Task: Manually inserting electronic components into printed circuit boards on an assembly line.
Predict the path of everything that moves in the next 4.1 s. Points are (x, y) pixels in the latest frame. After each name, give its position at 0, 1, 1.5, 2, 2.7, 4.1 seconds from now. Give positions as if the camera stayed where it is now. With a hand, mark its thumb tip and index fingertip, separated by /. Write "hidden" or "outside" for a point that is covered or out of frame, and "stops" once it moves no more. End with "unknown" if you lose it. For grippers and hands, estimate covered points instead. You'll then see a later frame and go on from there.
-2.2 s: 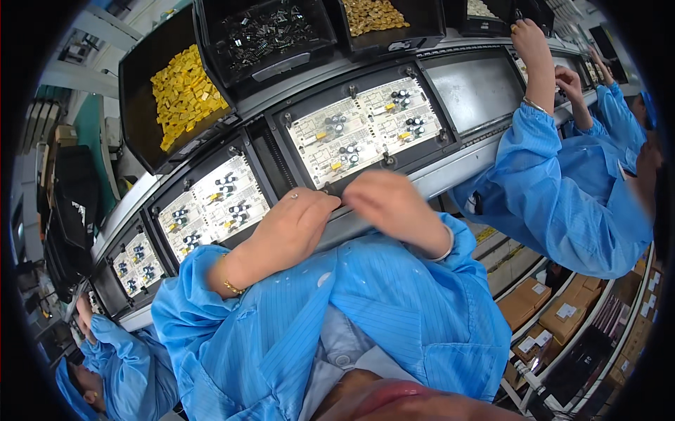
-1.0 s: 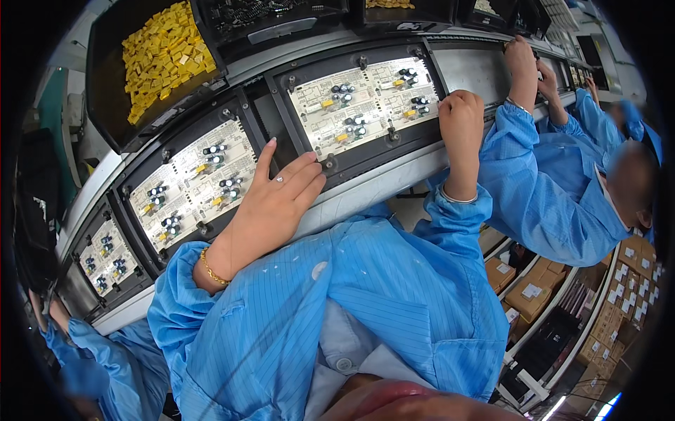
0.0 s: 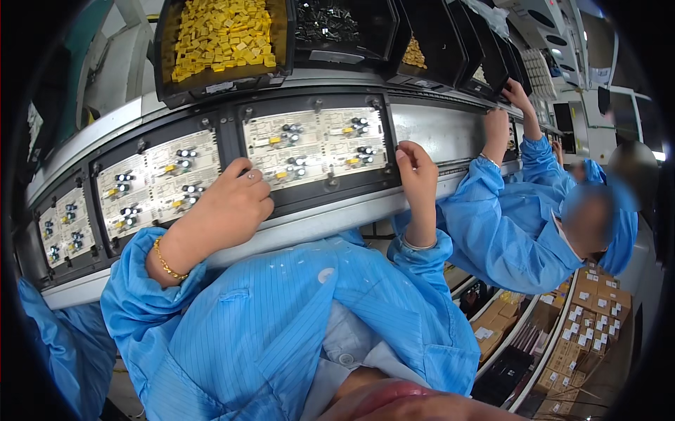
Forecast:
small black component: hidden hidden hidden hidden (305, 147) (298, 160)
left hand: (256, 213)/(255, 212) (239, 214)/(238, 214) (274, 144)/(287, 137) (299, 129)/(303, 122) (303, 156)/(303, 157) (293, 165)/(285, 167)
right hand: (400, 153)/(400, 144) (320, 29)/(323, 25) (349, 17)/(352, 15) (361, 23)/(362, 24) (312, 149)/(308, 142) (355, 137)/(358, 140)

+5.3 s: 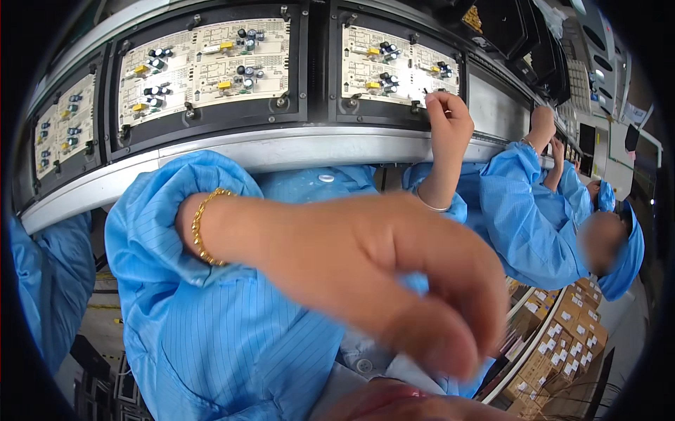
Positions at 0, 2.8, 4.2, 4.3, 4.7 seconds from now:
left hand: (458, 368)/(459, 355) (342, 141)/(359, 138) (357, 117)/(376, 115) (365, 115)/(386, 112) (476, 38)/(475, 25)
right hand: (429, 100)/(428, 101) (530, 103)/(529, 102) (487, 19)/(486, 14) (489, 18)/(488, 14) (513, 15)/(514, 14)

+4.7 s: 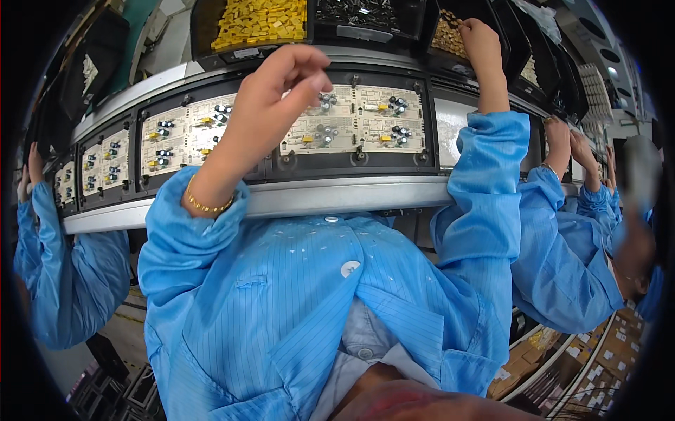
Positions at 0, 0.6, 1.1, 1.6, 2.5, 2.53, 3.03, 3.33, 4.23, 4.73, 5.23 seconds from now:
tan disc capacitor: hidden hidden (441, 96) (456, 83) (452, 84) (452, 83) (444, 85) (422, 111) hidden hidden hidden
left hand: (319, 85)/(323, 70) (360, 104)/(355, 103) (367, 114)/(368, 108) (350, 120)/(343, 119) (354, 121)/(351, 118) (354, 120)/(354, 118) (316, 144)/(325, 144) (311, 143)/(314, 145) (327, 136)/(329, 142) (321, 137)/(322, 142) (319, 138)/(322, 143)
right hand: (462, 26)/(465, 24) (361, 108)/(362, 103) (445, 90)/(433, 86) (461, 83)/(447, 73) (457, 82)/(443, 72) (457, 82)/(443, 71) (448, 85)/(437, 80) (427, 109)/(421, 108) (427, 129)/(425, 122) (423, 129)/(423, 124) (430, 133)/(423, 126)

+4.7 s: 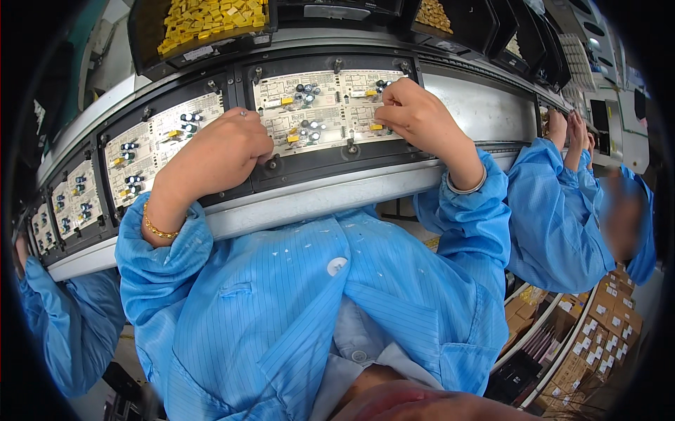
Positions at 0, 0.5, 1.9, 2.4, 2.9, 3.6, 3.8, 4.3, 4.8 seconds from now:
tan disc capacitor: hidden hidden hidden (312, 22) (278, 62) hidden hidden hidden hidden
tan disc capacitor: hidden hidden hidden hidden hidden (385, 55) (380, 51) (384, 76) hidden
left hand: (252, 155)/(255, 160) (250, 156)/(254, 162) (233, 123)/(251, 113) (287, 36)/(295, 24) (262, 68)/(273, 67) (284, 88)/(281, 88) (282, 86)/(282, 86) (290, 83)/(286, 83) (247, 126)/(247, 122)
right hand: (381, 122)/(380, 116) (391, 126)/(380, 120) (425, 4)/(430, 3) (340, 10)/(328, 8) (295, 58)/(283, 51) (392, 55)/(381, 49) (386, 53)/(375, 47) (386, 75)/(385, 70) (383, 80)/(385, 74)

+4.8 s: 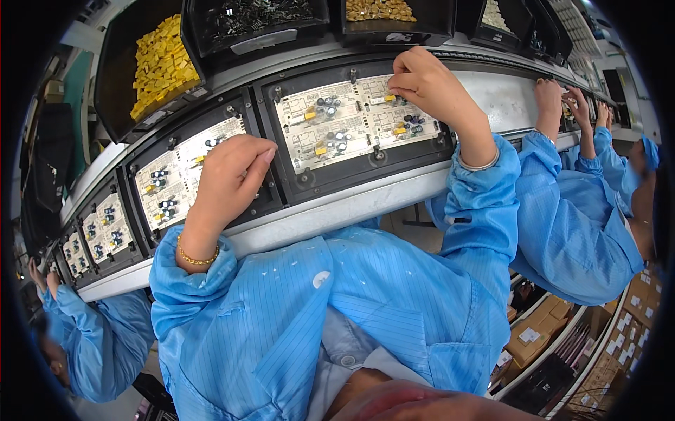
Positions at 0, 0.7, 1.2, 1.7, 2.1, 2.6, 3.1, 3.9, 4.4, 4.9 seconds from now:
left hand: (270, 154)/(270, 150) (253, 168)/(256, 156) (247, 175)/(250, 161) (239, 179)/(243, 165) (236, 183)/(239, 170) (227, 187)/(230, 175) (261, 222)/(269, 205) (274, 244)/(272, 223) unknown
right hand: (393, 90)/(394, 83) (394, 86)/(393, 80) (392, 90)/(389, 82) (391, 95)/(386, 87) (391, 95)/(386, 87) (390, 96)/(383, 88) (404, 63)/(403, 58) (423, 64)/(425, 59) stops

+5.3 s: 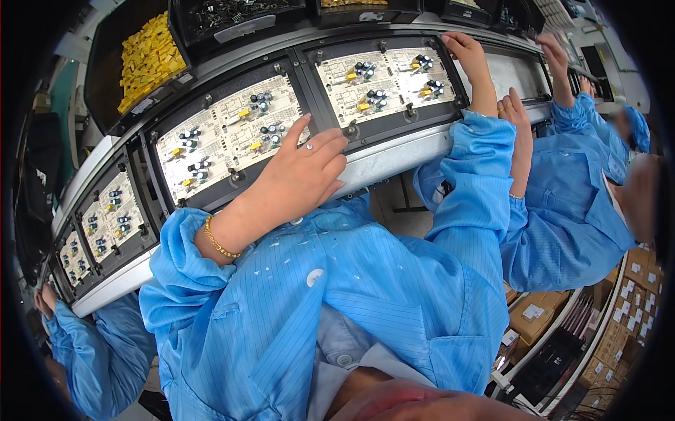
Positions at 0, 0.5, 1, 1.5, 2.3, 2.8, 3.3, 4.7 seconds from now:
black carrier tray with circuit boards: (391, 81) (384, 92) (313, 118) stops
left hand: (338, 183)/(338, 163) (352, 176)/(341, 165) (206, 35)/(199, 29) (203, 53)/(200, 53) (195, 48)/(192, 45) (235, 82)/(232, 73) (248, 103)/(246, 97) (250, 108)/(258, 103)
right hand: (443, 37)/(440, 35) (448, 50)/(440, 43) (404, 65)/(392, 52) (223, 21)/(223, 15) (229, 24)/(230, 17) (332, 79)/(329, 72) (334, 63)/(325, 54) (332, 73)/(332, 65)

